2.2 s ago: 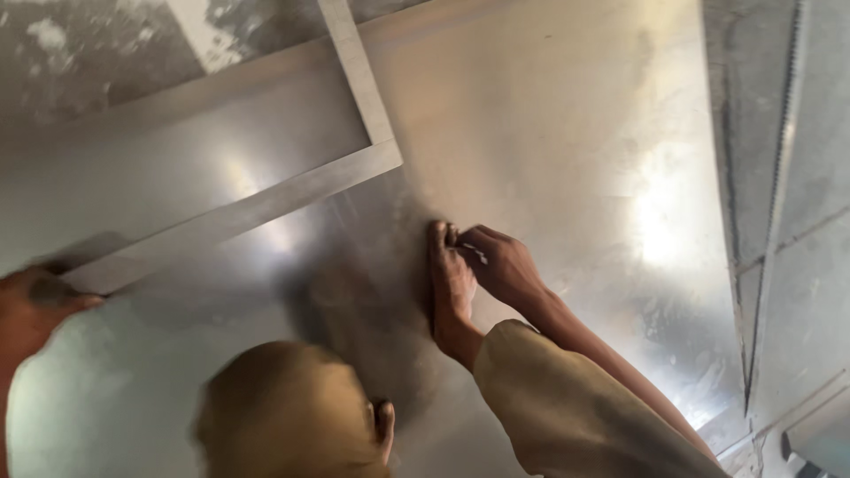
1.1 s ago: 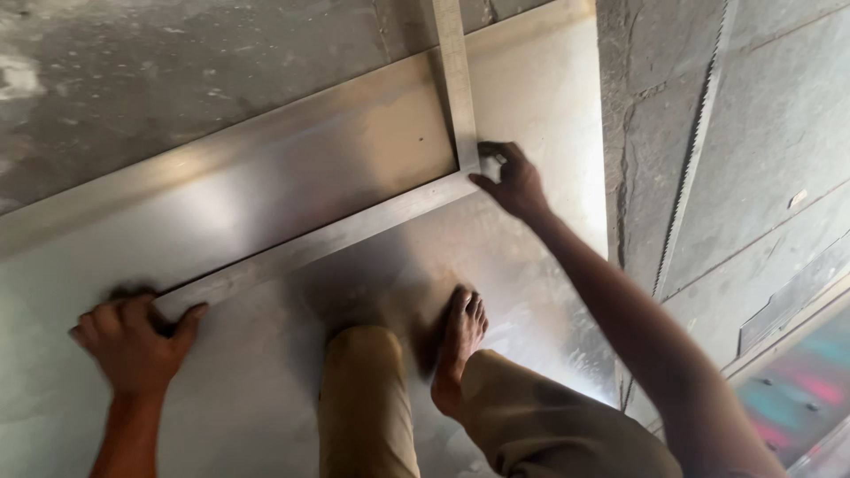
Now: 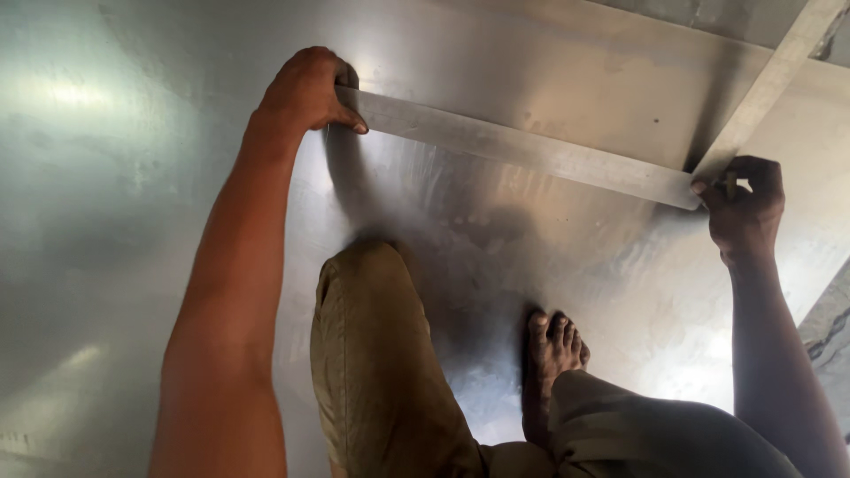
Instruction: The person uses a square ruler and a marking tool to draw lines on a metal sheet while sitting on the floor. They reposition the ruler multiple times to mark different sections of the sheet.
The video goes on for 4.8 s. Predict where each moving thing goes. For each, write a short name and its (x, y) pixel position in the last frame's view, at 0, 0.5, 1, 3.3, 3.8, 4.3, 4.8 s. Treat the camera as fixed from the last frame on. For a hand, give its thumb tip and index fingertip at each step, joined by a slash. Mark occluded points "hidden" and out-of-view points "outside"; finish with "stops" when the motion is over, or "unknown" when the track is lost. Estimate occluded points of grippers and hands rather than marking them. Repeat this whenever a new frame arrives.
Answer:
L-shaped steel square ruler: (531, 150) (543, 157) (539, 153) hidden hidden (496, 158) (568, 167)
small pale marking tool: (732, 185) (754, 196) (788, 233) hidden (707, 229) (635, 279) (698, 274)
left hand: (355, 134)/(345, 89) (364, 144)/(352, 106) (362, 141)/(352, 102) unknown
right hand: (695, 188)/(728, 171) (716, 196)/(745, 180) (768, 217)/(779, 213) (665, 260)/(670, 268) (702, 228)/(709, 220) (647, 274)/(647, 282) (695, 274)/(696, 267)

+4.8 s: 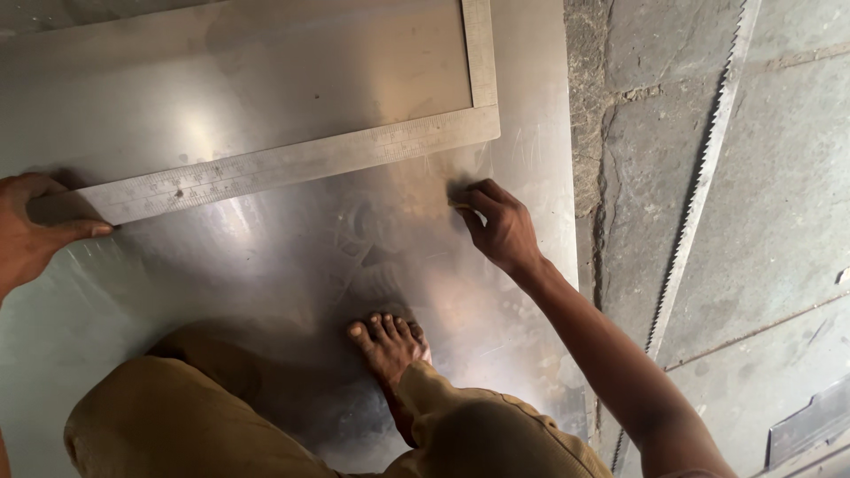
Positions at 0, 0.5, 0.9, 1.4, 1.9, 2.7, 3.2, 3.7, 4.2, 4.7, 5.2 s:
L-shaped steel square ruler: (319, 157) (328, 155) (327, 155) (325, 156) (323, 158) (319, 158) (304, 151) (201, 191) (264, 303) (318, 400) (450, 434)
small pale marking tool: (460, 204) (460, 207) (467, 193) (458, 157) (448, 151) (452, 158) (442, 293) hidden hidden hidden hidden
left hand: (131, 223)/(87, 203) (143, 213)/(85, 193) (137, 215)/(89, 198) (155, 213)/(108, 193) (152, 218)/(106, 200) (153, 225)/(110, 207) (121, 251)/(69, 227) (296, 318)/(264, 296) outside/(323, 472) outside outside
right hand: (458, 206)/(455, 200) (460, 211)/(457, 202) (468, 196)/(464, 187) (454, 160)/(455, 152) (453, 158)/(455, 162) (449, 159)/(452, 155) (455, 291)/(450, 292) (652, 374)/(659, 376) (637, 367)/(650, 372) (650, 356)/(663, 359) outside

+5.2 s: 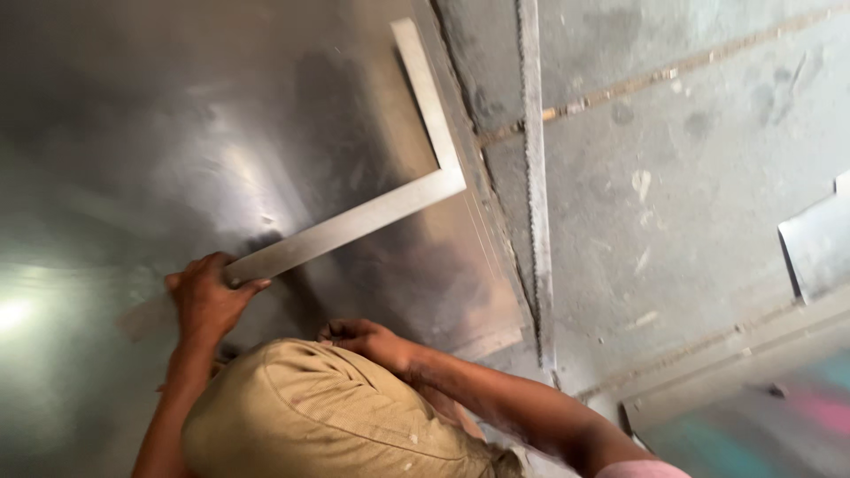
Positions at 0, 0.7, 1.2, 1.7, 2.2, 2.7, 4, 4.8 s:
L-shaped steel square ruler: (339, 230) (351, 218) (351, 217) (355, 218) (354, 221) (355, 220) hidden (354, 223)
small pale marking tool: hidden (458, 252) (480, 242) (472, 212) (463, 205) hidden hidden hidden
left hand: (268, 286)/(234, 269) (277, 264)/(249, 234) (276, 264)/(252, 239) (275, 268)/(252, 244) (275, 268)/(247, 245) (276, 266)/(251, 239) unknown
right hand: (321, 340)/(315, 347) (455, 255)/(456, 251) (478, 244)/(476, 235) (471, 214)/(468, 209) (460, 205)/(462, 202) (477, 239)/(475, 239) (452, 223)/(451, 216) (464, 223)/(466, 225)

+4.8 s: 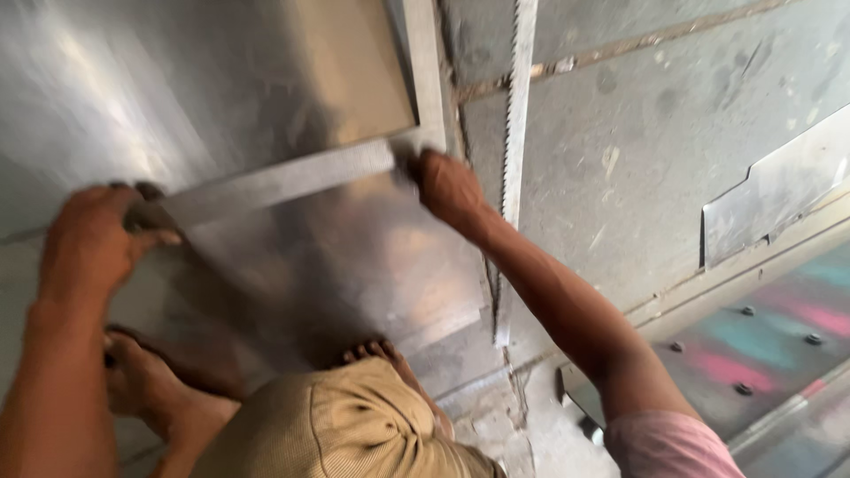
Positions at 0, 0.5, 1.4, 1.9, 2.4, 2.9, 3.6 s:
small pale marking tool: hidden (411, 173) (421, 206) (387, 185) (378, 170) (387, 184) (381, 182)
left hand: (177, 240)/(133, 207) (177, 240)/(134, 198) (169, 242)/(135, 205) (174, 240)/(148, 195) stops
right hand: (423, 188)/(424, 190) (413, 174)/(412, 168) (419, 209)/(415, 201) (390, 188)/(385, 180) (388, 178)/(388, 176) (388, 187)/(388, 181) (380, 182)/(383, 180)

